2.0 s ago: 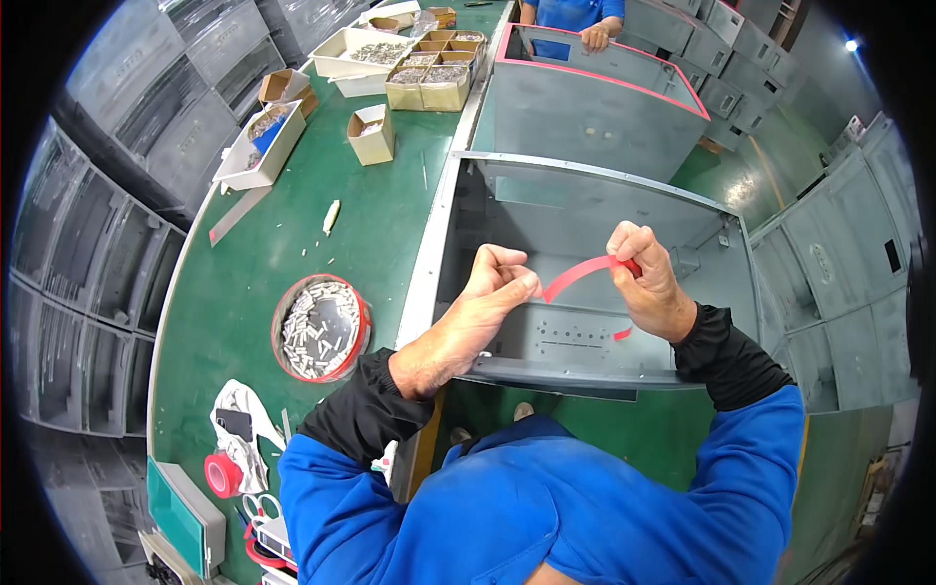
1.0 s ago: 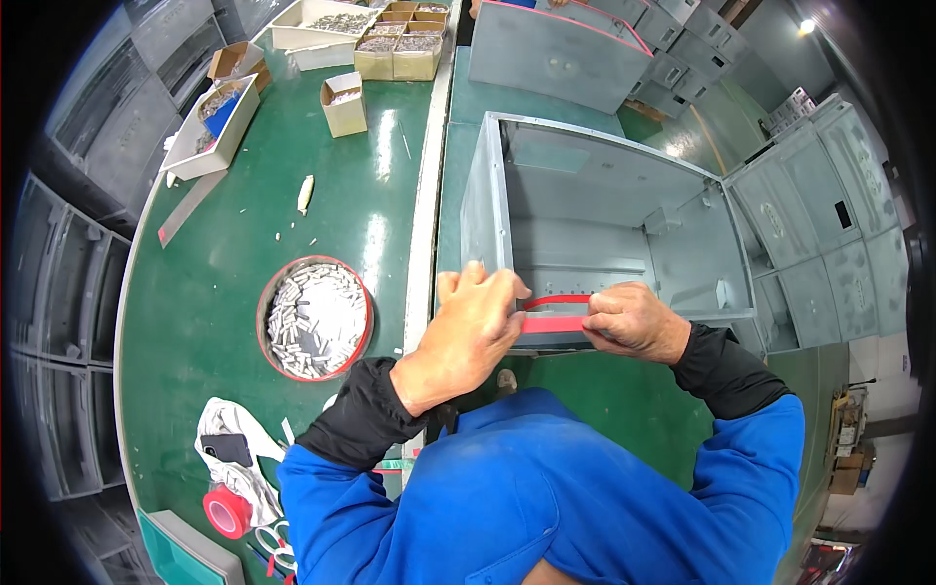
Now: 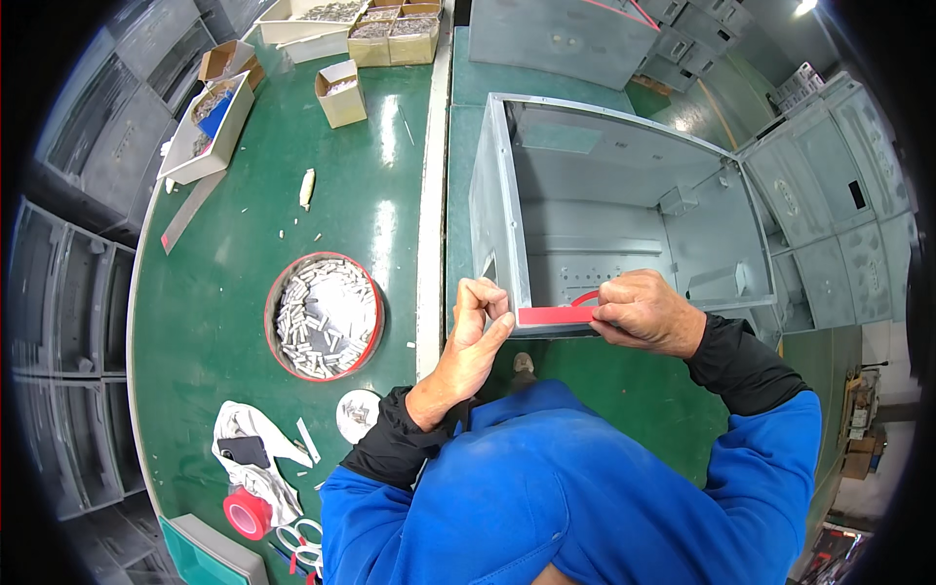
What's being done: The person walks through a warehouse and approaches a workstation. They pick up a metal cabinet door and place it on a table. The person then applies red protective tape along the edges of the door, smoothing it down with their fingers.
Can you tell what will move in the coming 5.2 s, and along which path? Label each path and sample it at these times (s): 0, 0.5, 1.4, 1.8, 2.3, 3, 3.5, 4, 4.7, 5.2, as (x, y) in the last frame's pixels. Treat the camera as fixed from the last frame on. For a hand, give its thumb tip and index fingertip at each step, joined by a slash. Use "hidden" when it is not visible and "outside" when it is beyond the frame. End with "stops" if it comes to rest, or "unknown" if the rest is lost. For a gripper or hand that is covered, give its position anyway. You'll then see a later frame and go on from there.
red tape strip: (565, 314) (564, 316) (563, 316) (562, 317) (581, 312) (643, 309) (642, 310) stops
left hand: (513, 318)/(499, 300) (513, 317)/(499, 296) (510, 318)/(497, 296) (515, 314)/(499, 296) (517, 318)/(501, 299) (496, 315)/(475, 303) (482, 315)/(463, 297) (481, 313)/(453, 300) (479, 316)/(450, 300) (495, 315)/(470, 296)
right hand: (599, 317)/(617, 317) (598, 320)/(616, 317) (598, 321)/(612, 317) (598, 321)/(613, 317) (604, 317)/(622, 308) (729, 295)/(738, 295) (718, 296)/(729, 301) stops

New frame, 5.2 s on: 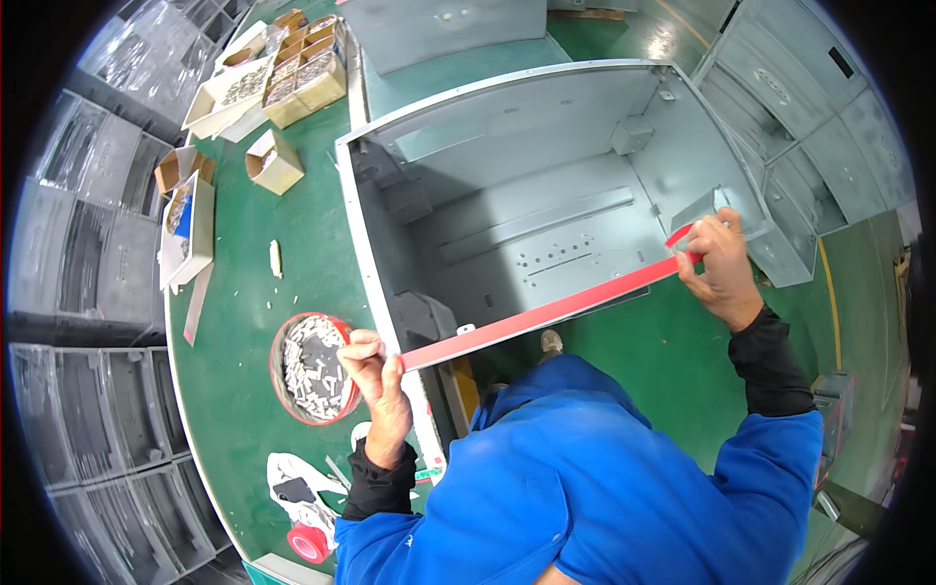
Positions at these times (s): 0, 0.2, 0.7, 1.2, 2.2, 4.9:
red tape strip: (548, 313) (549, 309) (612, 283) (647, 270) (644, 276) (455, 180)
left hand: (400, 357)/(369, 348) (396, 356)/(368, 351) (361, 364)/(347, 358) (538, 348)/(531, 347) (549, 345)/(556, 338) (488, 570)/(491, 572)
right hand: (681, 254)/(694, 251) (681, 250)/(703, 232) (767, 231)/(776, 225) (759, 218)/(771, 216) (755, 226)/(767, 226) (531, 473)/(517, 471)

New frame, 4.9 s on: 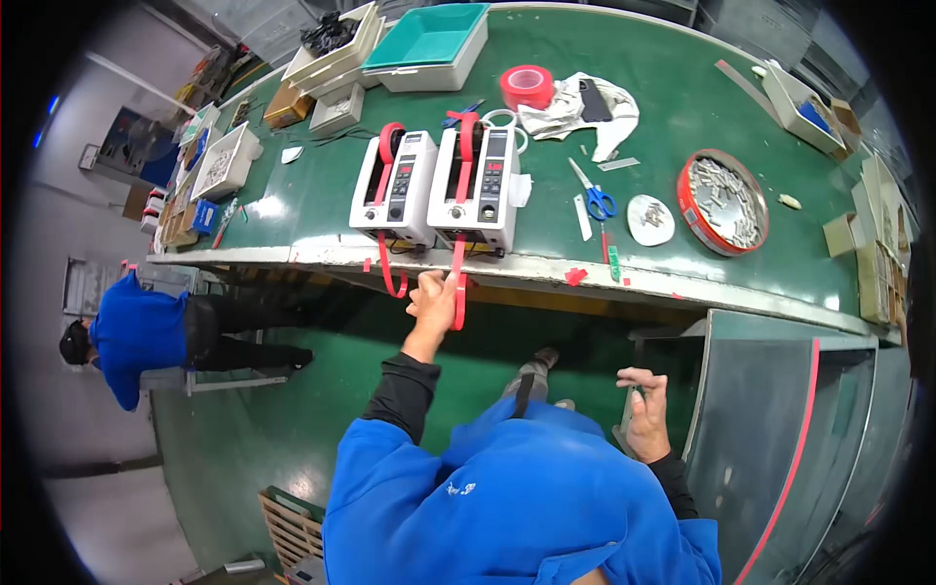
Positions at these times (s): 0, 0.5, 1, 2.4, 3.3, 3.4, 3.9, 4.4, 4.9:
grey metal cabinet box: (797, 439) (797, 439) (797, 439) (763, 477) (781, 428) (770, 437) stops
red tape strip: (459, 285) (653, 421) (617, 579) (619, 579) (826, 565) (802, 559) (794, 541) (721, 567) (707, 559)
left hand: (454, 275)/(437, 274) (627, 471)/(637, 449) (754, 460)/(775, 442) (781, 419)/(797, 395) (794, 502)/(808, 515) (783, 507)/(806, 507) (792, 551)/(810, 535) (717, 565)/(729, 554) (672, 544)/(682, 530)
right hand: (633, 393)/(636, 378) (623, 458)/(644, 443) outside (631, 584)/(637, 581) unknown

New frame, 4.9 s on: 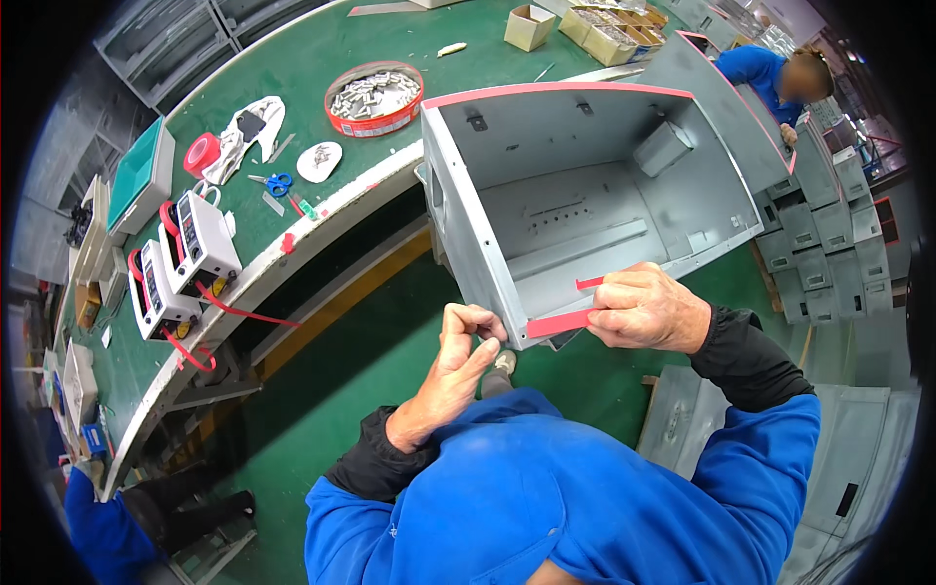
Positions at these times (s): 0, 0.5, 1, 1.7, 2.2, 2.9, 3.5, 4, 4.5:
red tape strip: (563, 322) (555, 329) (552, 330) (553, 331) (553, 331) (552, 330) (555, 330) (587, 313) (619, 301)
left hand: (497, 344)/(488, 322) (505, 339)/(492, 315) (507, 341)/(494, 313) (511, 343)/(495, 313) (510, 340)/(495, 312) (510, 341)/(496, 313) (521, 347)/(496, 314) (514, 347)/(491, 312) (520, 341)/(488, 318)
right hand: (595, 317)/(613, 319) (586, 321)/(605, 321) (586, 320)/(597, 319) (586, 323)/(598, 320) (588, 322)/(606, 320) (587, 319)/(604, 320) (587, 323)/(604, 319) (632, 288)/(649, 281) (669, 269)/(687, 264)

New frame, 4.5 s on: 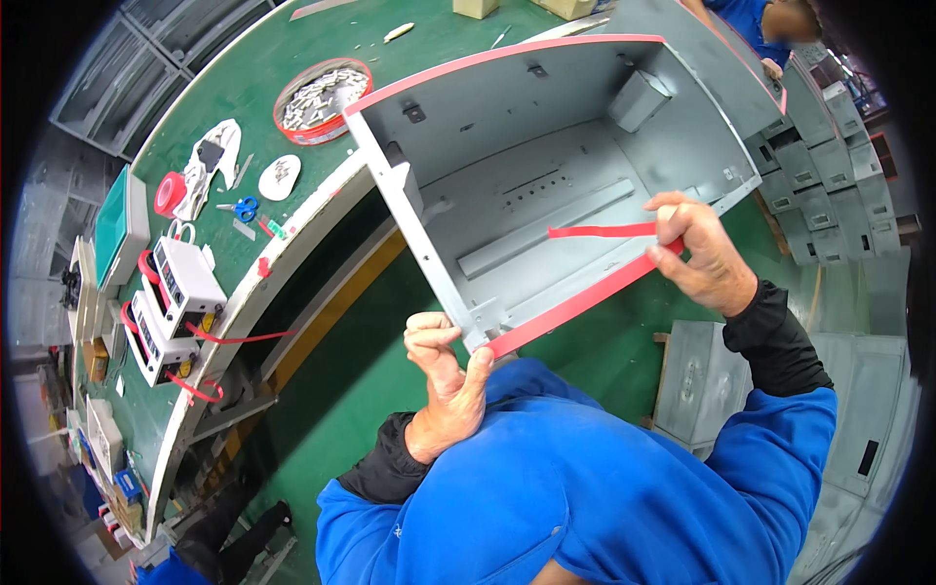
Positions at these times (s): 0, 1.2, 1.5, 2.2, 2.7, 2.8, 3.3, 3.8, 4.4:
red tape strip: (592, 295) (613, 281) (604, 281) (602, 281) (642, 256) (649, 251) (673, 233) (678, 231) (656, 218)
left hand: (489, 350)/(451, 332) (475, 356)/(438, 344) (471, 357)/(433, 342) (466, 358)/(425, 343) (467, 351)/(425, 335) (458, 350)/(414, 336) (431, 370)/(389, 347) (431, 366)/(390, 345) (396, 367)/(367, 341)
right hand: (650, 249)/(670, 243) (691, 214)/(707, 218) (684, 218)/(702, 220) (680, 218)/(699, 222) (731, 197)/(745, 193) (742, 193)/(755, 189) (747, 176)/(755, 176) (745, 173)/(755, 176) (741, 167)/(749, 171)

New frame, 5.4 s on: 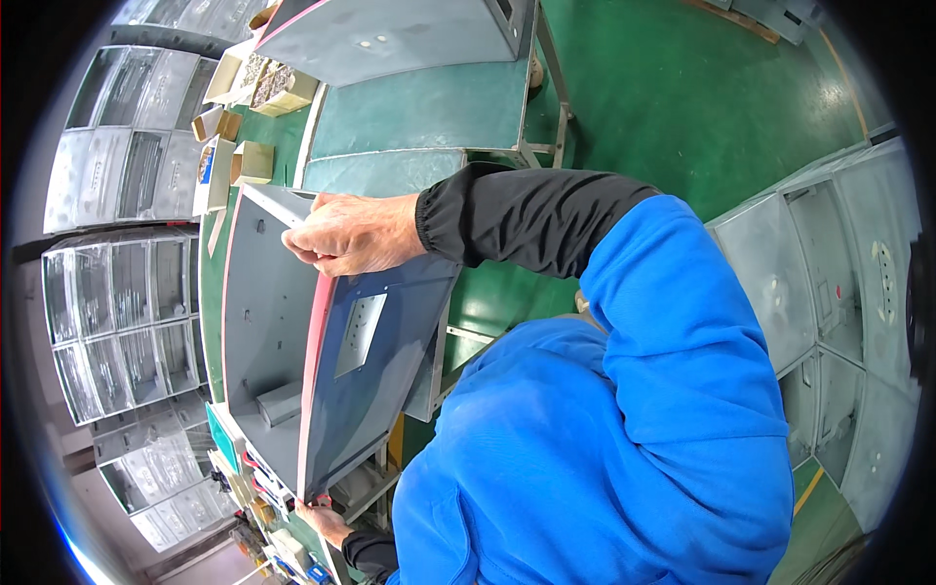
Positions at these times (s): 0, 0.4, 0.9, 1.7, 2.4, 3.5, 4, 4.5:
red tape strip: (312, 366) (323, 386) (322, 410) (326, 404) (322, 410) (339, 407) (337, 392) (337, 391)
left hand: (290, 500)/(296, 493) (298, 500)/(299, 494) (308, 500)/(311, 493) (309, 502)/(310, 495) (306, 504)/(309, 496) (365, 415)/(344, 412) (371, 403)/(349, 404) (371, 403)/(348, 406)
right hand: (318, 266)/(320, 260) (328, 254)/(330, 247) (346, 233)/(349, 226) (355, 239)/(345, 240) (353, 240)/(345, 242) (346, 242)/(337, 246) (355, 238)/(347, 245) (363, 240)/(349, 245)

